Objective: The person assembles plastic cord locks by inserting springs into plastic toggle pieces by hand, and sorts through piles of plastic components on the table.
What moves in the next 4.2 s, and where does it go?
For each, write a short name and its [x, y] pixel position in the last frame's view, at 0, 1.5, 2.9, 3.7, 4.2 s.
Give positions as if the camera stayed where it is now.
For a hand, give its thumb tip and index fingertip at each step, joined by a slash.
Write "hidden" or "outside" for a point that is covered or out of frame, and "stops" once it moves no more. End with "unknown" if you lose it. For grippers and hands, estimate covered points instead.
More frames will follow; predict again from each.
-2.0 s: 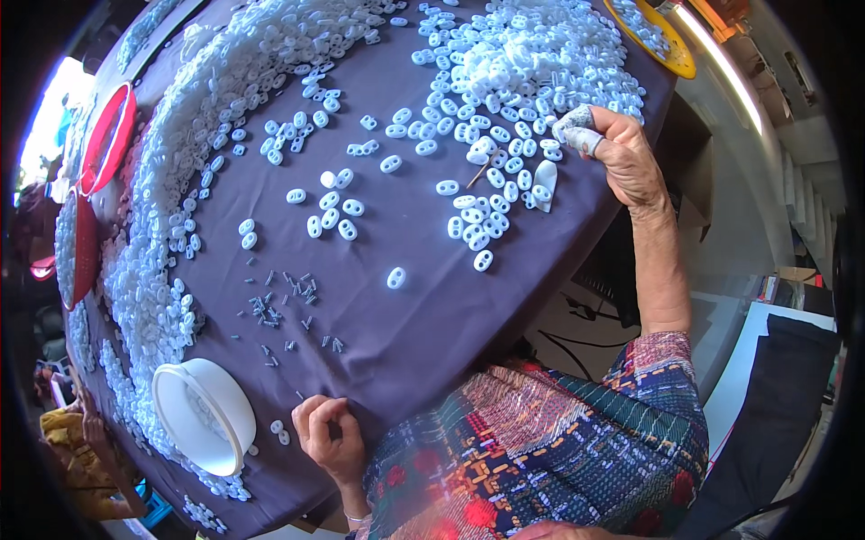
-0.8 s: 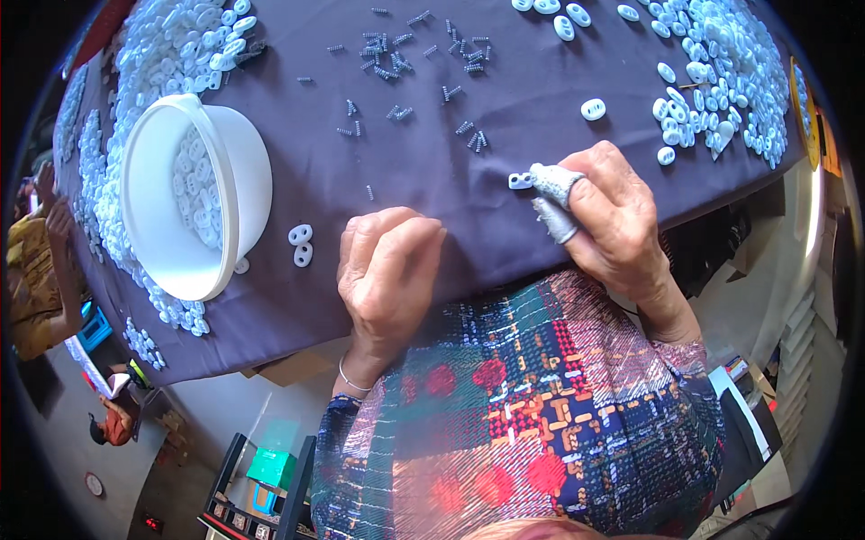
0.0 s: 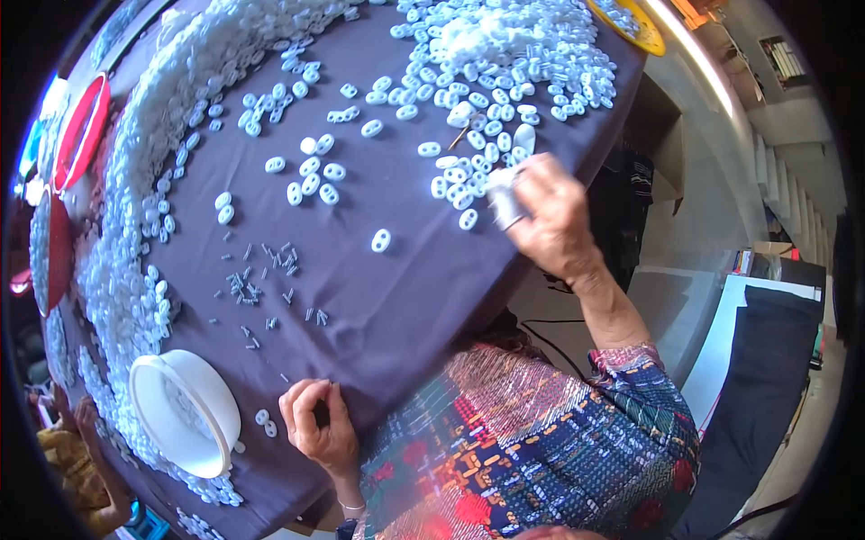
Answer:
right hand: [504, 195]/[503, 181] [613, 95]/[610, 88] [543, 82]/[533, 76] [453, 114]/[438, 101] [358, 110]/[354, 100]

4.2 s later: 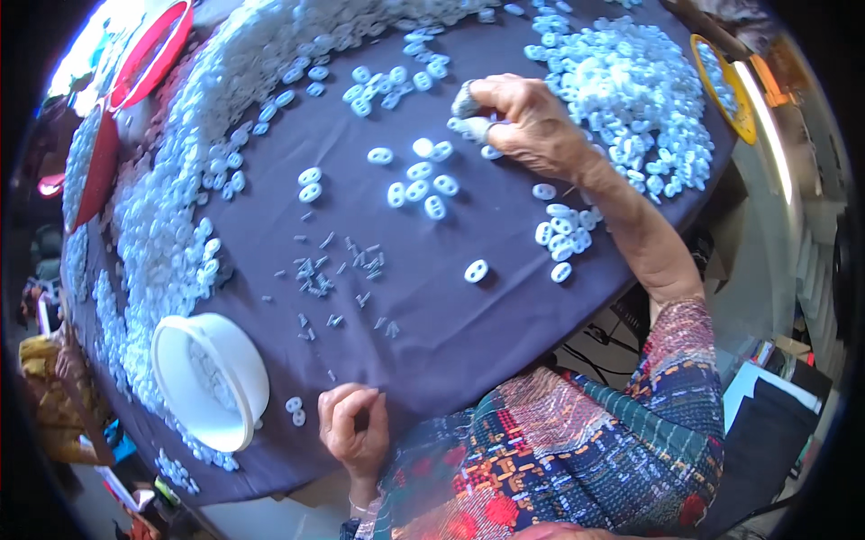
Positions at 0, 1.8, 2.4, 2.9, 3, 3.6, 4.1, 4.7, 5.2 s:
white paper scrap: [621, 211] [621, 211] [612, 216] [611, 211] [611, 210] [613, 214] [596, 260] [507, 217] [585, 267]
left hand: [378, 397]/[370, 397] [362, 396]/[354, 398] stops
right hand: [469, 125]/[467, 113] [637, 196]/[635, 178] [616, 226]/[626, 203] [623, 227]/[628, 202] [623, 229]/[628, 203] [633, 217]/[637, 204] [620, 254]/[621, 240] [534, 231]/[520, 212] [636, 149]/[634, 130]

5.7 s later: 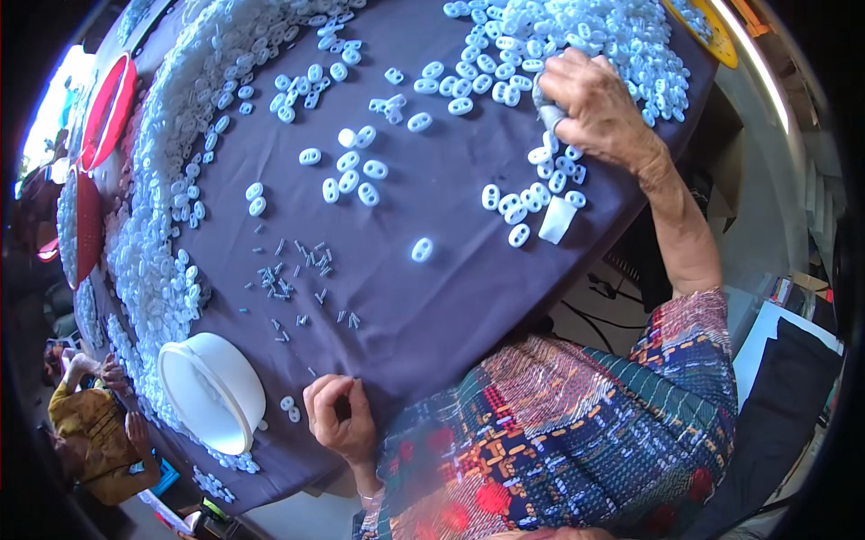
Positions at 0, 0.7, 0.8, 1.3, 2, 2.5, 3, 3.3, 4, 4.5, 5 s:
right hand: [556, 108]/[560, 98] [517, 235]/[495, 220] [523, 203]/[507, 189] [485, 94]/[474, 73] [541, 27]/[527, 8] [502, 31]/[502, 19] [521, 36]/[516, 19] [525, 44]/[525, 31] [520, 46]/[523, 34] [474, 59]/[487, 52] [566, 16]/[551, 4]

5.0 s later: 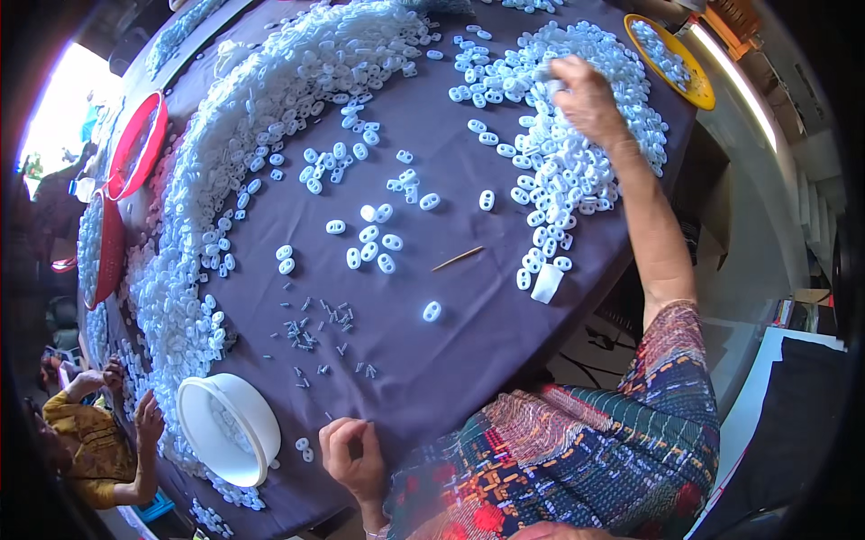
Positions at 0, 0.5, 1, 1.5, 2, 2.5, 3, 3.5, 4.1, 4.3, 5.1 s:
right hand: [553, 90]/[540, 79] [595, 110]/[580, 95] [578, 97]/[572, 87] [572, 92]/[570, 85] [564, 84]/[567, 95] [417, 150]/[422, 141] [573, 108]/[568, 102] [572, 98]/[582, 97] [568, 113]/[550, 91] [563, 110]/[547, 92] [569, 110]/[561, 96]

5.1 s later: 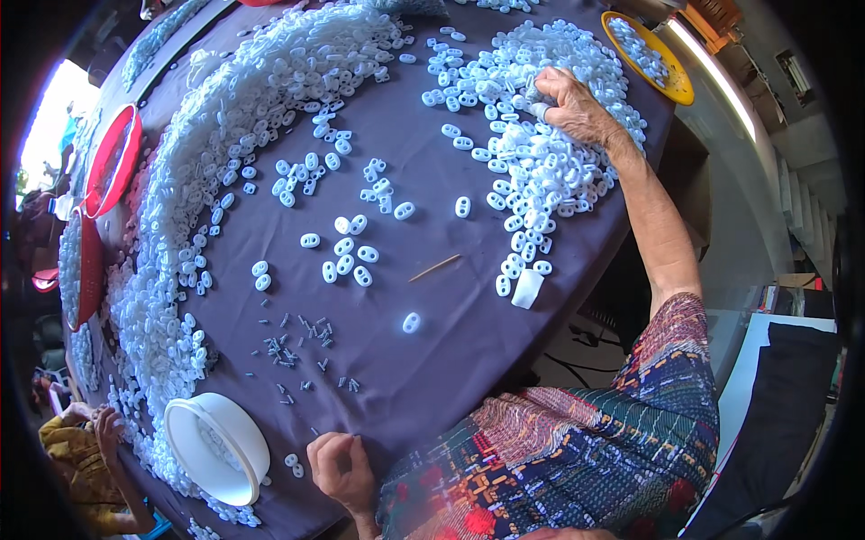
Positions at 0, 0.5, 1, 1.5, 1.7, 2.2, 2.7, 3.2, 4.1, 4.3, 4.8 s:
right hand: [546, 110]/[538, 96] [583, 82]/[588, 94] [457, 120]/[467, 112] [535, 89]/[532, 81] [579, 112]/[574, 105] [564, 98]/[558, 91] [560, 100]/[556, 87] [565, 102]/[558, 86] [566, 101]/[553, 85] [566, 104]/[556, 88] [566, 107]/[557, 93]

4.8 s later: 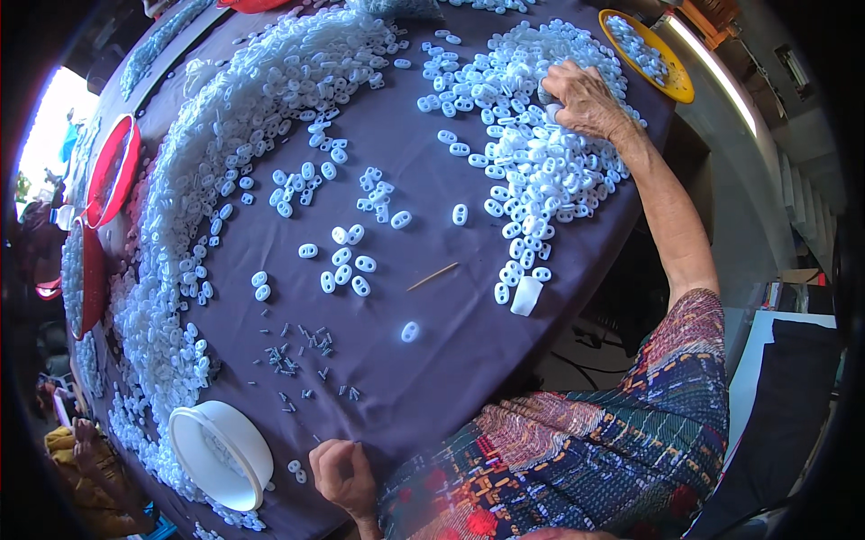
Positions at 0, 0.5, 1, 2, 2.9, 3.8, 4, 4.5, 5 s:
right hand: [567, 109]/[557, 95] [548, 99]/[552, 89] [539, 118]/[540, 102] [437, 134]/[430, 125] [548, 93]/[554, 84] [579, 84]/[567, 74] [587, 97]/[568, 90] [599, 110]/[582, 97] [574, 77]/[563, 71]

